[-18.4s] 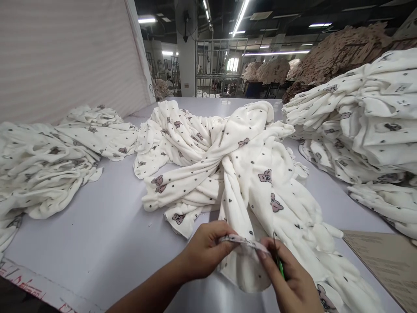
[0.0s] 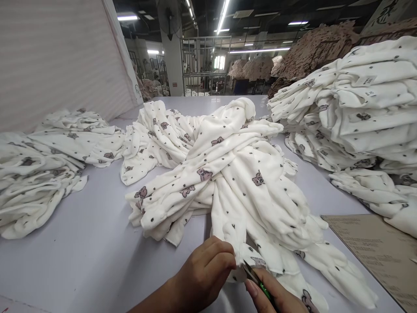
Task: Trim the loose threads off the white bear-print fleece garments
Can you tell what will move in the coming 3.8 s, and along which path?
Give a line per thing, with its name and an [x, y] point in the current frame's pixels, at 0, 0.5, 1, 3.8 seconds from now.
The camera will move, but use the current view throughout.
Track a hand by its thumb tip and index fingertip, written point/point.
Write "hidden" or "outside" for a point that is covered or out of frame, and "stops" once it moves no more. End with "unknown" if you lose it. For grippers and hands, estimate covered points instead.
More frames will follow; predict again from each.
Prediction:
bundle of white bear-print fleece garments: [228, 184] [229, 184] [226, 175] [221, 176]
left hand: [227, 261]/[238, 273] [237, 273]/[245, 280] [140, 205]/[146, 210] [188, 215]/[180, 225]

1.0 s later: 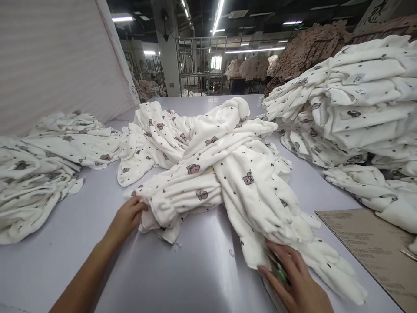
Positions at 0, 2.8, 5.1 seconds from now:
green-handled thread snips: [279, 269] hidden [252, 257]
left hand: [136, 206]/[142, 211] [183, 214]/[176, 224] [219, 234]/[232, 229]

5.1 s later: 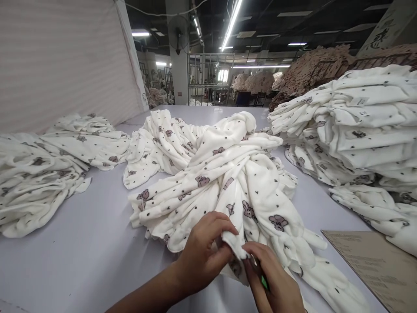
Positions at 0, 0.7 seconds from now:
green-handled thread snips: [259, 272] [276, 287]
left hand: [227, 245]/[240, 240] [240, 228]/[233, 239]
right hand: [248, 260]/[243, 253] [245, 260]/[251, 248]

